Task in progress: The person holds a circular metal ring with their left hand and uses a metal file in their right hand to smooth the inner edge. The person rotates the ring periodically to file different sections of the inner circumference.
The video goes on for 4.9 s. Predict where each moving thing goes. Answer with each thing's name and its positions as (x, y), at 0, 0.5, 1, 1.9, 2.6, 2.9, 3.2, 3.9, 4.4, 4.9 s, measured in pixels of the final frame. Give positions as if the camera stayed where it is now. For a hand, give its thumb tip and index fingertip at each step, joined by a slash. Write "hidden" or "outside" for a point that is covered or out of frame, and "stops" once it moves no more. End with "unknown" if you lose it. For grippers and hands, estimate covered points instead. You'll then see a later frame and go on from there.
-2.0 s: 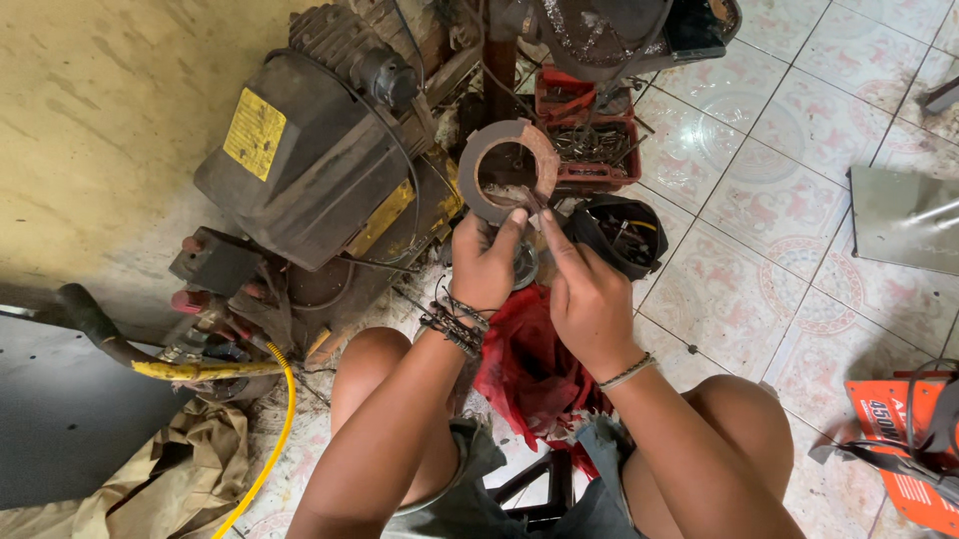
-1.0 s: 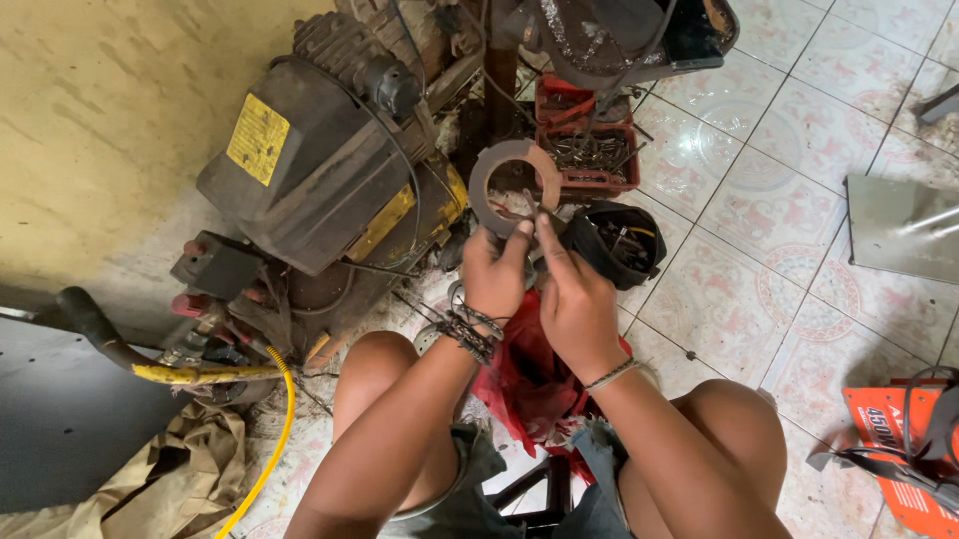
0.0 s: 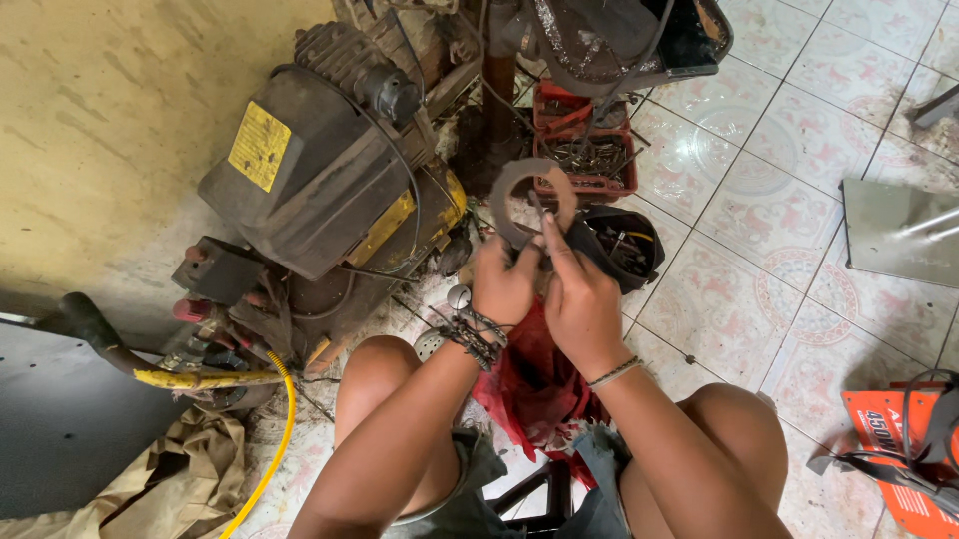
flat gray and copper metal ring: (533, 204) (480, 177) (493, 180) (535, 205) (475, 171) (479, 174) (486, 176) (507, 187) (461, 171) (490, 172)
thin metal file: (545, 220) (532, 225) (534, 227) (546, 218) (525, 227) (527, 230) (531, 229) (539, 225) (517, 237) (556, 225)
left hand: (536, 241)/(544, 239) (491, 209)/(506, 216) (503, 213)/(514, 218) (533, 239)/(541, 247) (488, 209)/(501, 214) (491, 209)/(503, 216) (495, 214)/(507, 218) (517, 229)/(522, 219) (476, 206)/(489, 210) (492, 207)/(513, 216)
right hand: (563, 267)/(545, 221) (561, 276)/(539, 228) (559, 276)/(534, 226) (561, 262)/(540, 212) (553, 276)/(528, 231) (555, 277)/(530, 232) (556, 273)/(531, 226) (554, 267)/(530, 219) (550, 283)/(517, 243) (576, 268)/(562, 224)

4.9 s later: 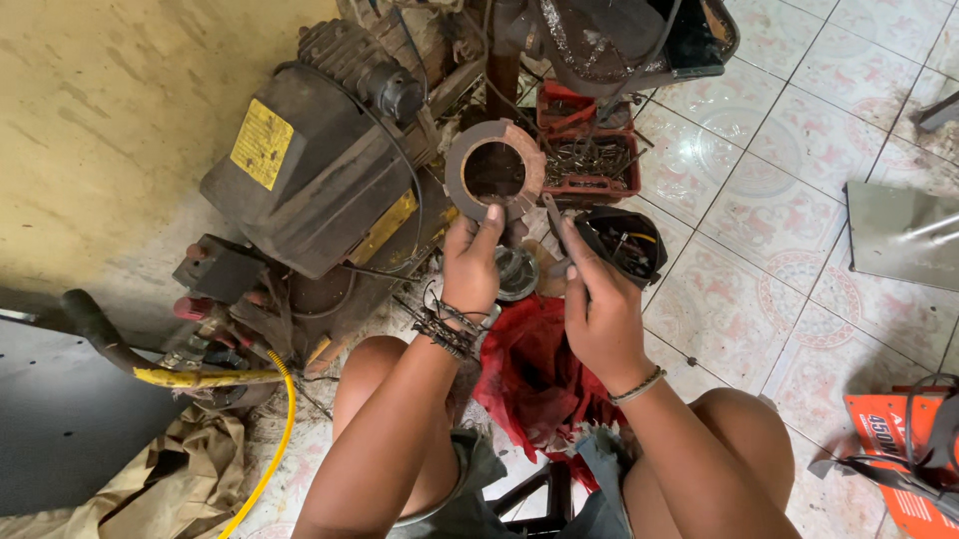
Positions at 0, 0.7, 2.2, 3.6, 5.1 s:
flat gray and copper metal ring: (494, 172) (516, 182) (517, 174) (530, 179) (535, 183)
thin metal file: (560, 226) (577, 216) (559, 225) (558, 217) (559, 216)
left hand: (496, 207)/(517, 216) (512, 216)/(535, 225) (536, 208)/(545, 210) (546, 218)/(557, 221) (548, 222)/(559, 229)
right hand: (580, 270)/(566, 226) (596, 262)/(584, 216) (588, 276)/(562, 224) stops

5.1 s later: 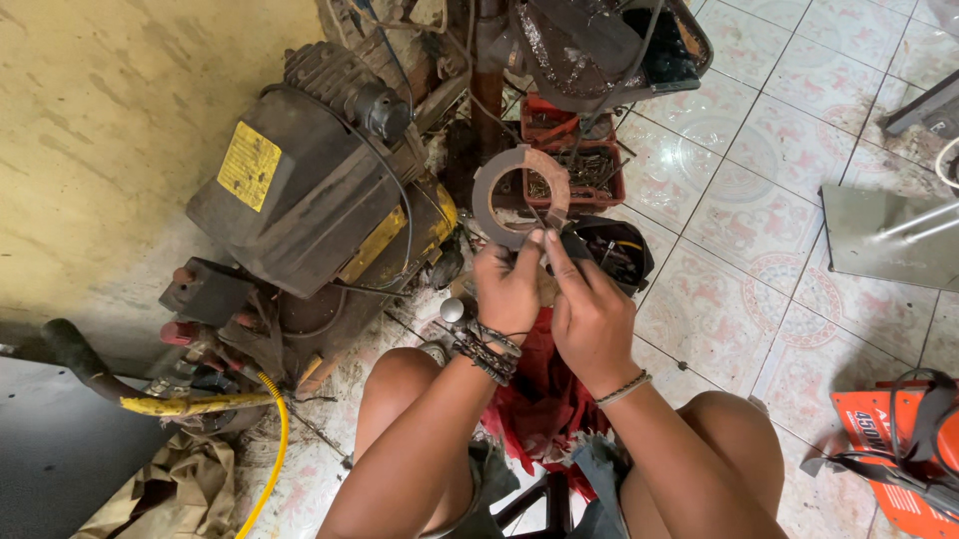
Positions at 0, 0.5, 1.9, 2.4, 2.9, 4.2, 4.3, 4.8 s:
left hand: (536, 235)/(547, 242) (529, 230)/(542, 239) (535, 236)/(545, 233) (517, 228)/(532, 233) (538, 238)/(547, 245) (537, 233)/(547, 251) (515, 228)/(527, 261) (541, 238)/(551, 246)

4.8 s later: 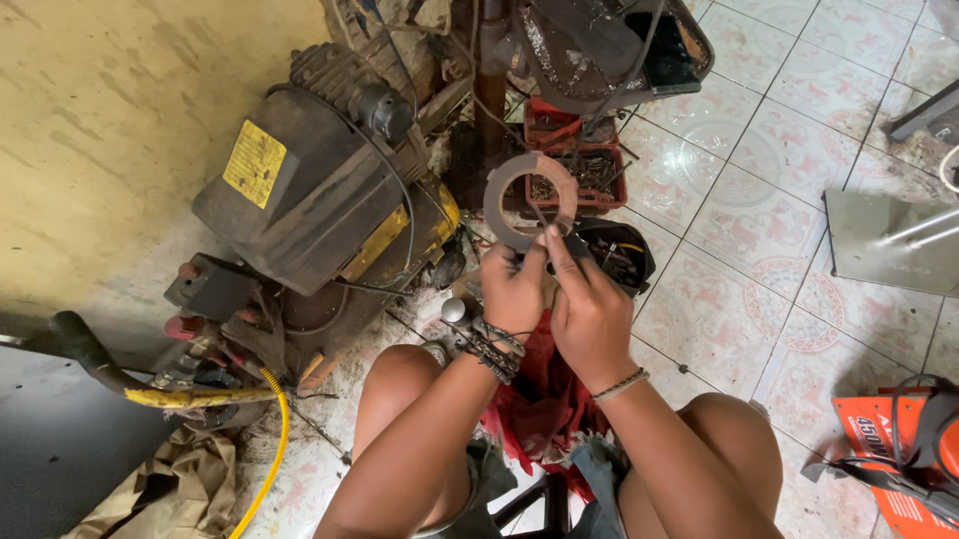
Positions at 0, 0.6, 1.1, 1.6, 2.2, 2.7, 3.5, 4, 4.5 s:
flat gray and copper metal ring: (530, 202) (516, 191) (523, 186) (520, 186) (526, 196) (511, 189) (523, 193) (523, 195) (514, 190)
thin metal file: (548, 229) (566, 228) (578, 226) (557, 232) (548, 230) stops
left hand: (541, 238)/(551, 246) (532, 228)/(544, 240) (530, 222)/(549, 232) (528, 222)/(545, 236) (537, 228)/(547, 257) (522, 216)/(535, 253) (523, 230)/(534, 254) (527, 224)/(543, 259) (529, 229)/(541, 242)
right hand: (573, 273)/(546, 230) (579, 272)/(564, 225) (590, 274)/(583, 225) (578, 274)/(555, 225) (571, 275)/(545, 233) stops

